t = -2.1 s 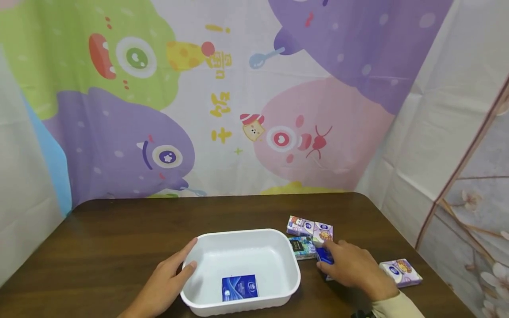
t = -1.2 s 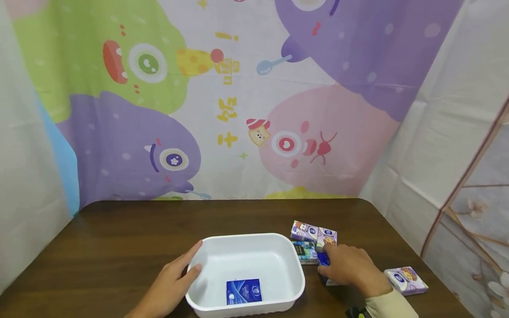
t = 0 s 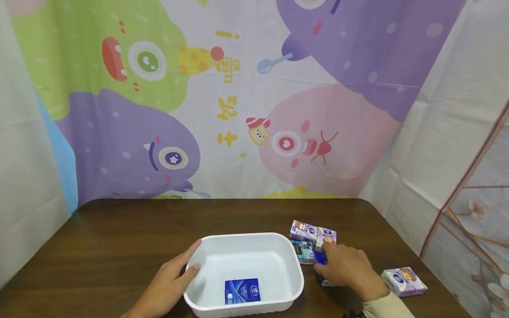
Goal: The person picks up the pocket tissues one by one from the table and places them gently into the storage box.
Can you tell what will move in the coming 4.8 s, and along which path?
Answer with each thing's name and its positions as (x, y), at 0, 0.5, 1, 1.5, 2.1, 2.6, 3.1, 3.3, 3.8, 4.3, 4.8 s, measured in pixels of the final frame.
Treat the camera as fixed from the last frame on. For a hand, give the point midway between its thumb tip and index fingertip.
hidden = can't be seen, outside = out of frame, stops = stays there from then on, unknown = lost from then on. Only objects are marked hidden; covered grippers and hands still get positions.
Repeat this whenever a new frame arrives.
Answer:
dark blue pocket tissue pack: (324, 265) (324, 263) (325, 262) (323, 258) (321, 251) (319, 249) (315, 248) (313, 248) (306, 247) (302, 245) (296, 242)
right hand: (315, 254) (315, 253) (316, 250) (316, 247) (313, 240) (311, 239) (307, 238) (304, 236) (298, 235) (294, 233) (288, 231)

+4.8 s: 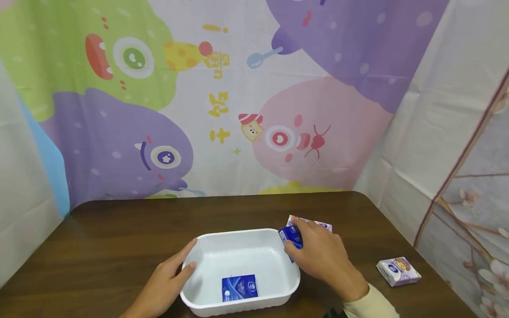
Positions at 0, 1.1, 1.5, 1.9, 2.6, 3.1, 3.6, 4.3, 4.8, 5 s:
dark blue pocket tissue pack: (292, 238) (276, 240) (271, 244) (266, 248) (257, 258) (252, 265) (247, 274) (245, 277) stops
right hand: (284, 227) (269, 234) (265, 237) (261, 241) (252, 250) (246, 259) (241, 267) stops

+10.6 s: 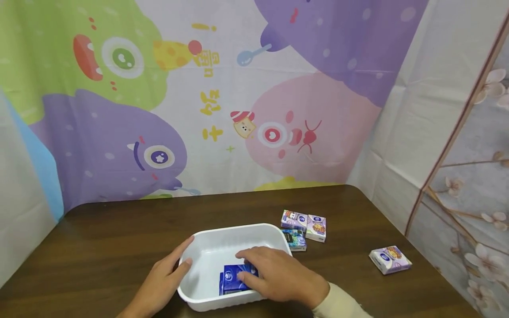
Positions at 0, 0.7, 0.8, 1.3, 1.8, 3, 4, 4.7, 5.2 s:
right hand: (236, 260) (254, 245) (257, 243) (275, 237) (288, 230) (314, 229) (325, 236) (329, 239) (324, 236)

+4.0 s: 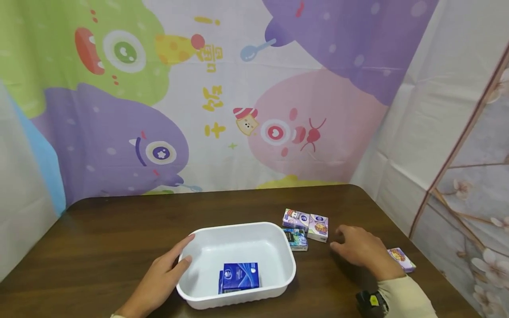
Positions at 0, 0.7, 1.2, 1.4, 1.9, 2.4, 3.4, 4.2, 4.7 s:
right hand: (327, 236) (331, 239) (327, 236) (323, 232) (313, 230) (311, 230) (310, 228) stops

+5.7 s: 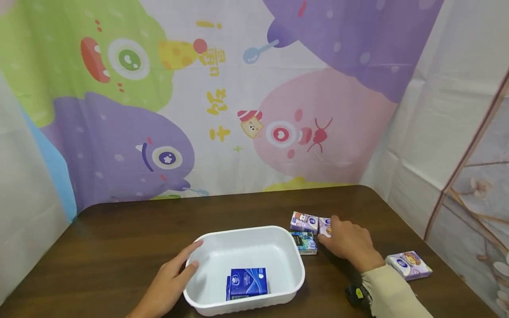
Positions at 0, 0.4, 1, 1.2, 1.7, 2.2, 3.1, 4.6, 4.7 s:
lilac cartoon pocket tissue pack: (326, 228) (328, 229) (330, 228) (330, 228) (330, 229) (328, 229) (326, 224) (296, 226) (294, 226)
right hand: (321, 229) (327, 229) (329, 228) (328, 228) (329, 229) (327, 227) (323, 224) (296, 224) (294, 225)

